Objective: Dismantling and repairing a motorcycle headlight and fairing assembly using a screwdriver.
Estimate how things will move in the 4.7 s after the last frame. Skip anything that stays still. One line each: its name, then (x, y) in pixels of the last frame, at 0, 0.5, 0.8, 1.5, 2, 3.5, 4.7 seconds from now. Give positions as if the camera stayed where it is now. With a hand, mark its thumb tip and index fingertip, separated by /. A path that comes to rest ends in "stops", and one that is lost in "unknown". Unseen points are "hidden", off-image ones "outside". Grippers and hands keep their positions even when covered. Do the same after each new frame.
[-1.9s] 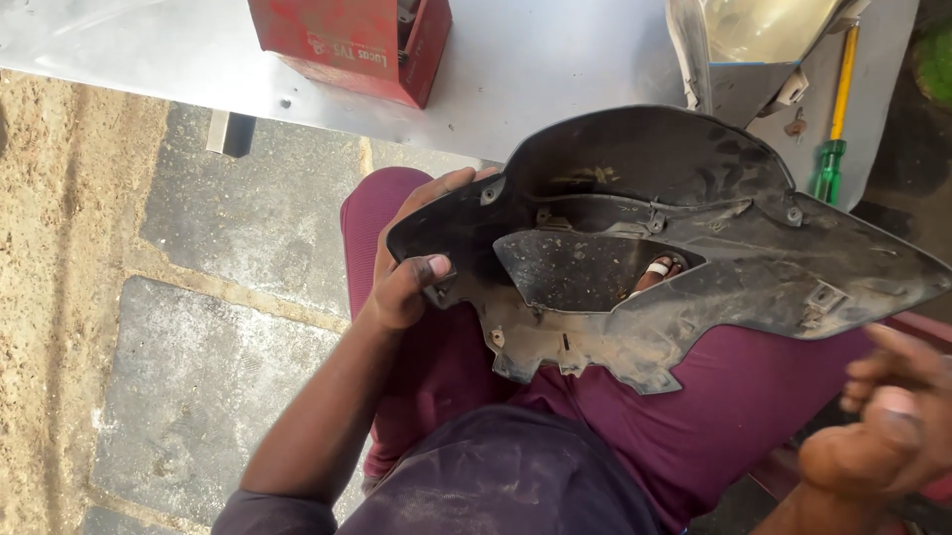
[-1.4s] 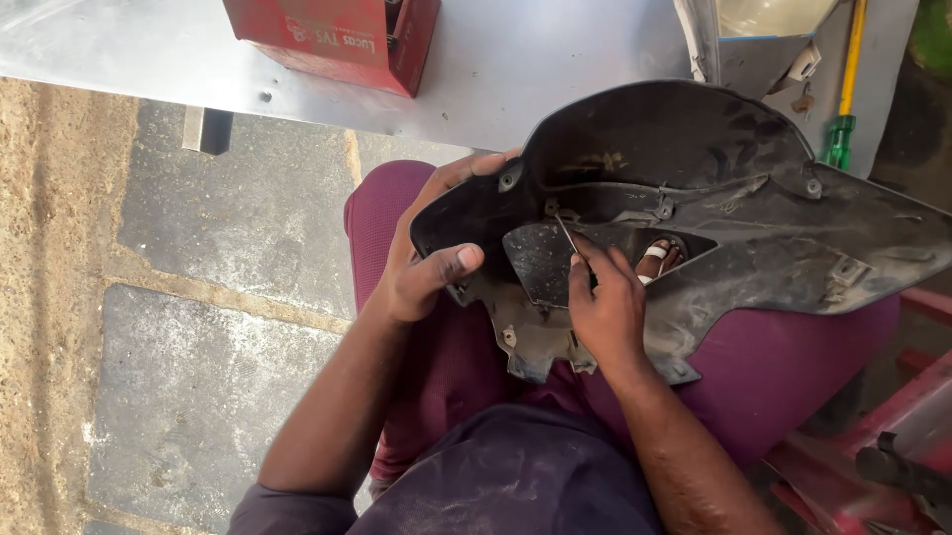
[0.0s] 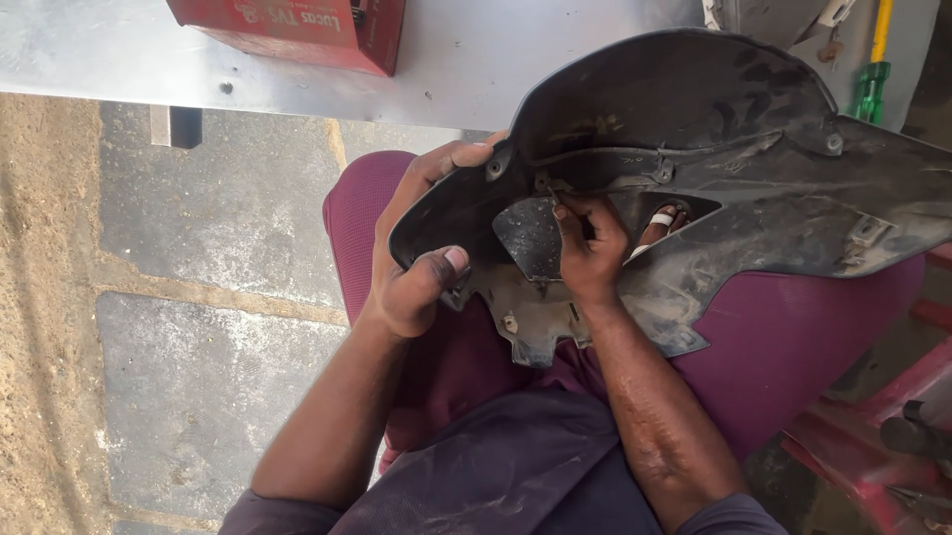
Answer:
black plastic headlight fairing: (662, 171) (657, 172) (646, 164) (636, 168) (748, 218) (636, 335) (574, 293)
small green screwdriver: (568, 213) (574, 214) (577, 202) (589, 205) (604, 208) hidden (591, 187)
left hand: (454, 262)/(475, 157) (451, 274)/(476, 164) (459, 277)/(476, 164) (448, 275)/(467, 160) (457, 292)/(474, 159) (579, 197)/(595, 219) (525, 233)/(545, 248)
right hand: (561, 207)/(562, 201) (567, 203)/(568, 203) (565, 196)/(570, 194) (573, 191)/(575, 181) (579, 142)/(574, 122) (701, 477)/(693, 413) (547, 168)/(572, 172)

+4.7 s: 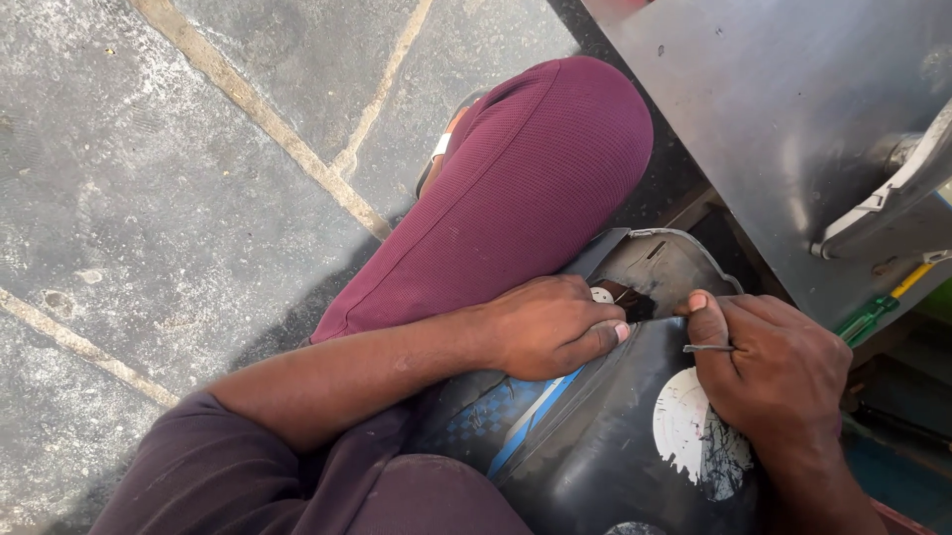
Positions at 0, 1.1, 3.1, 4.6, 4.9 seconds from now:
black plastic headlight fairing: (617, 416) (670, 393) (759, 514) (798, 522) (803, 519)
small green screwdriver: (714, 348) hidden outside (811, 154) (811, 154)
headlight unit: (900, 193) (900, 193) hidden (893, 174) (880, 171)
left hand: (623, 333)/(608, 341) (649, 283)/(642, 299) (698, 349)/(786, 283) (687, 322)/(747, 281) (689, 325)/(747, 282)
right hand: (695, 299)/(698, 311) outside (947, 245)/outside (926, 326)/outside (885, 327)/(923, 309)

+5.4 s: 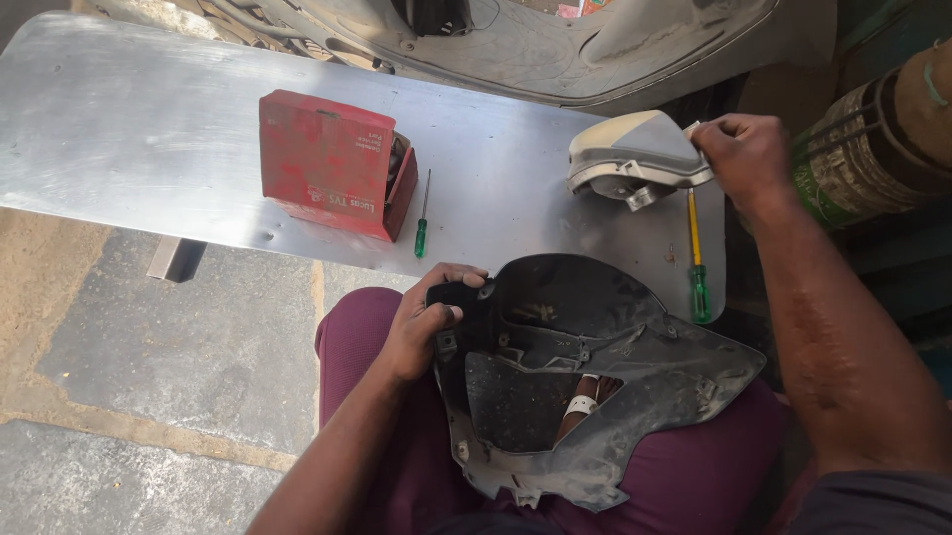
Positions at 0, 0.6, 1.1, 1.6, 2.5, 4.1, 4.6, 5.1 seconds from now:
black plastic headlight fairing: (573, 364) (526, 300) stops
headlight unit: (640, 156) (674, 232) (627, 251) (644, 274) (601, 248) (549, 351) stops
long yellow screwdriver with green handle: (696, 250) (696, 250) (696, 250) (696, 250) (696, 250) hidden hidden (644, 316)
left hand: (449, 315)/(477, 282) (576, 332)/(523, 202) (527, 244)/(570, 244) (524, 277)/(560, 252) (499, 261)/(531, 249) (489, 359)/(520, 360) (488, 361)/(518, 367) (489, 355)/(510, 360)
right hand: (696, 129)/(691, 134) (753, 142)/(738, 168) (803, 284)/(794, 263) (697, 383)/(706, 358) (719, 317)/(737, 295) unknown

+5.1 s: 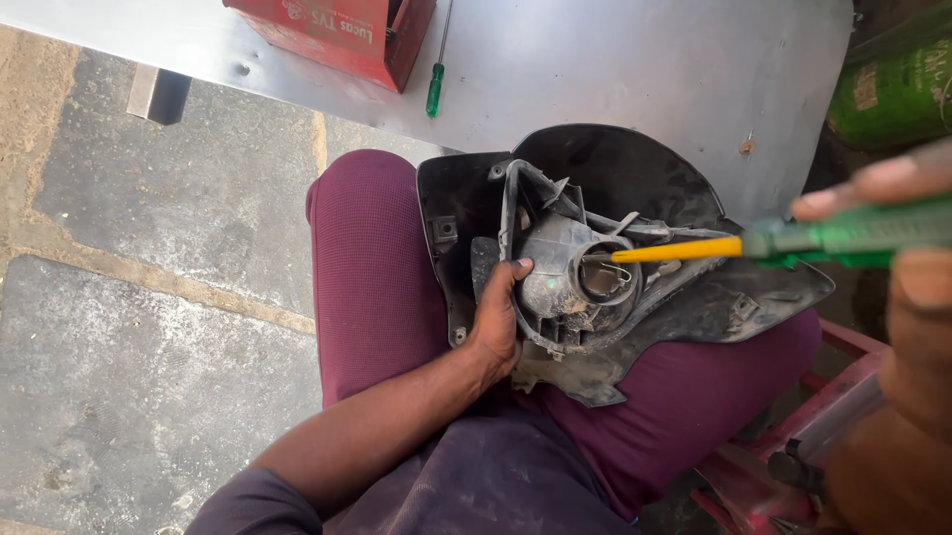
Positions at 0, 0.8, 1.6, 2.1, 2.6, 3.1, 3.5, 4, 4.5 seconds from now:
headlight unit: (592, 265) (590, 282) (584, 283) (583, 282) (585, 283) (568, 305) (551, 311) (553, 307) (564, 315)
long yellow screwdriver with green handle: (729, 247) (717, 236) (671, 263) (639, 257) (668, 227) (625, 287) (609, 328) (570, 357) (537, 372)
left hand: (523, 266)/(544, 269) (531, 279)/(550, 286) (524, 266)/(537, 265) (524, 264)/(535, 264) (524, 267)/(535, 267) (511, 284)/(521, 282) (498, 283)/(485, 273) (516, 331)/(522, 285) (510, 336)/(523, 317)
right hand: (889, 220)/(837, 183) (847, 179)/(753, 242) (865, 196)/(784, 253) (804, 236)/(773, 286) (819, 166)/(747, 205) (748, 265)/(686, 285) (707, 325)/(672, 339) (633, 414)/(605, 411) (515, 512)/(514, 505)

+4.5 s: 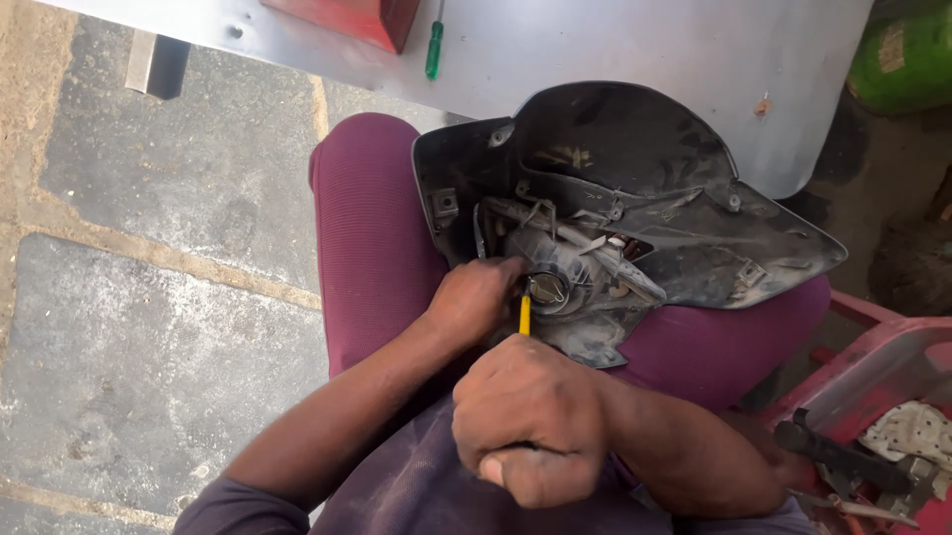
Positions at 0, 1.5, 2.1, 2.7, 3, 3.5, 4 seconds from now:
headlight unit: (562, 270) (591, 250) (664, 120) (637, 13) outside (609, 227) (601, 225)
long yellow screwdriver with green handle: (525, 320) (541, 338) outside (902, 267) (919, 285) (863, 299) (877, 290)
left hand: (507, 294)/(520, 275) (537, 220)/(546, 202) (579, 32)/(589, 24) outside outside (557, 162)/(568, 153) (563, 132)/(563, 141)
right hand: (503, 458)/(503, 453) (552, 316)/(531, 297) (867, 307)/(920, 275) (827, 284)/(862, 239) (829, 291)/(866, 250) (813, 309)/(834, 278) (792, 264)/(840, 251)

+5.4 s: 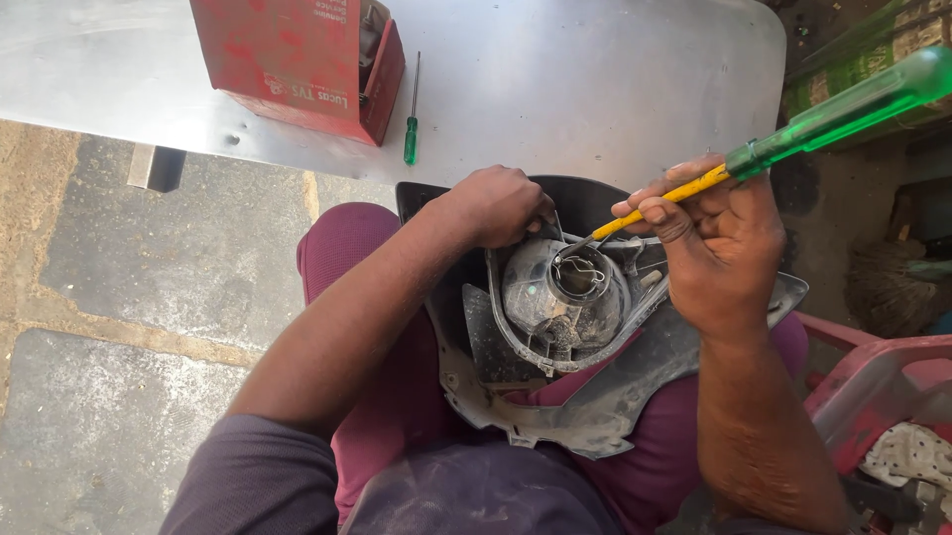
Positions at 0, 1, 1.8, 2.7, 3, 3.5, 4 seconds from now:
headlight unit: (573, 290) (564, 289) (564, 292) (569, 297) (561, 307) (556, 328) (546, 344)
long yellow screwdriver with green handle: (721, 174) (606, 233) (593, 231) (626, 215) (631, 215) (625, 212) (613, 228)
left hand: (530, 226)/(548, 222) (529, 222)/(537, 217) (531, 233)/(532, 231) (537, 290)/(535, 286) (538, 283)/(533, 279) (543, 321)/(536, 311) (515, 355)/(524, 340)
right hand: (655, 202)/(679, 181) (587, 239)/(590, 225) (572, 248)/(570, 230) (601, 231)/(599, 219) (605, 229)/(601, 219) (599, 230)/(594, 219) (591, 245)/(585, 235)

